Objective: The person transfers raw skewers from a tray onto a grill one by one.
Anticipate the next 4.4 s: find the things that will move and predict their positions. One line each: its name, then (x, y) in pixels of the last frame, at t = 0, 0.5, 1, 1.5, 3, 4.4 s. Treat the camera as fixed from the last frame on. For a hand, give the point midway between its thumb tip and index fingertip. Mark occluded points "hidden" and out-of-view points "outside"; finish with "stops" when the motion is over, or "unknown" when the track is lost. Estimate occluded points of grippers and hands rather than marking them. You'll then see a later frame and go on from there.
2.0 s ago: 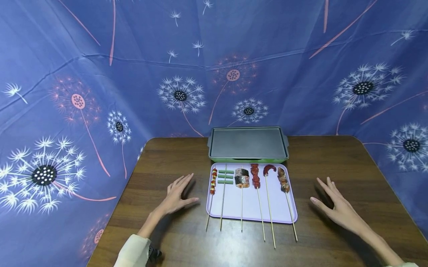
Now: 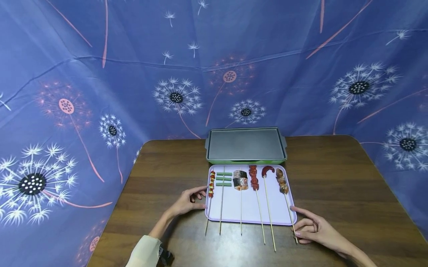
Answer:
brown meat chunk skewer: (284, 188) (284, 189) (287, 188) (296, 185) (293, 149) (277, 144)
right hand: (300, 223) (298, 225) (303, 227) (311, 224) (307, 183) (287, 171)

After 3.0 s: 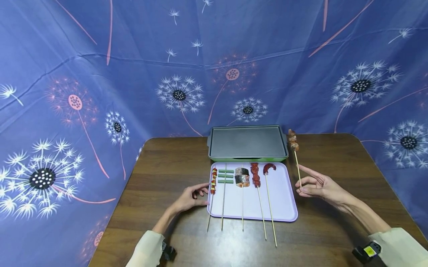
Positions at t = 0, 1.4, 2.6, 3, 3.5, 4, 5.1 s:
brown meat chunk skewer: (294, 147) (278, 142) stops
curved red tentacle skewer: (265, 174) (265, 174) (265, 174) (265, 174) (265, 174) (266, 174) (257, 169)
right hand: (307, 180) (288, 169) (290, 208) (285, 218) (278, 224) (281, 227) (294, 224)

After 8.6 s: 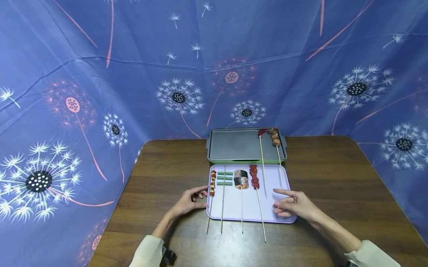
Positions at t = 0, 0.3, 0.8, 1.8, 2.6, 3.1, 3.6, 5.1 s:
red meat skewer: (255, 185) (255, 185) (255, 185) (255, 184) (254, 185) (250, 181) (250, 168) (252, 145)
right hand: (282, 199) (279, 213) (274, 221) (265, 224) (269, 226) (266, 225) (263, 211) (259, 172)

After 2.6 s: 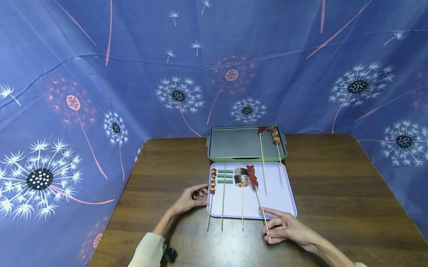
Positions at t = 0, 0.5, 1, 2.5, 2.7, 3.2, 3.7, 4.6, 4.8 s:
red meat skewer: (254, 183) (250, 179) (250, 166) (252, 143) stops
right hand: (269, 223) (266, 222) (263, 209) (259, 170) (260, 170) (262, 171) (268, 178) (265, 212) (262, 214)

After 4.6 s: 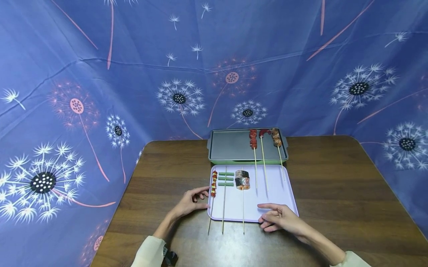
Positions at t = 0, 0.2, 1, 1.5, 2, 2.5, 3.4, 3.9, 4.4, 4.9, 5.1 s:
silver fish piece skewer: (242, 183) (242, 183) (242, 183) (243, 183) (242, 184) (240, 183) (236, 170) (239, 155) (240, 151) (241, 146) (242, 144)
right hand: (266, 214) (262, 217) (250, 221) (248, 220) (248, 220) (249, 220) (245, 208) (246, 187) (246, 178) (247, 170) (247, 168)

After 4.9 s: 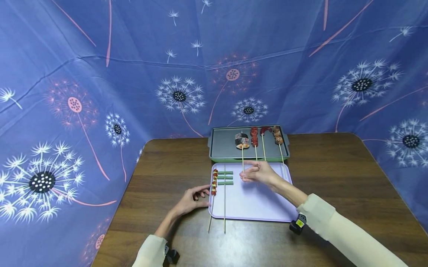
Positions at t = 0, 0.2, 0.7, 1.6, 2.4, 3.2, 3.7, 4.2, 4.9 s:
thin red and yellow skewer: (215, 190) (215, 190) (215, 190) (215, 190) (215, 190) (215, 190) (216, 190) (215, 188) (199, 177)
left hand: (213, 197) (213, 197) (213, 197) (213, 197) (214, 198) (214, 216) (219, 220) (217, 219) (204, 205)
right hand: (248, 169) (248, 167) (249, 167) (298, 180) (302, 193) stops

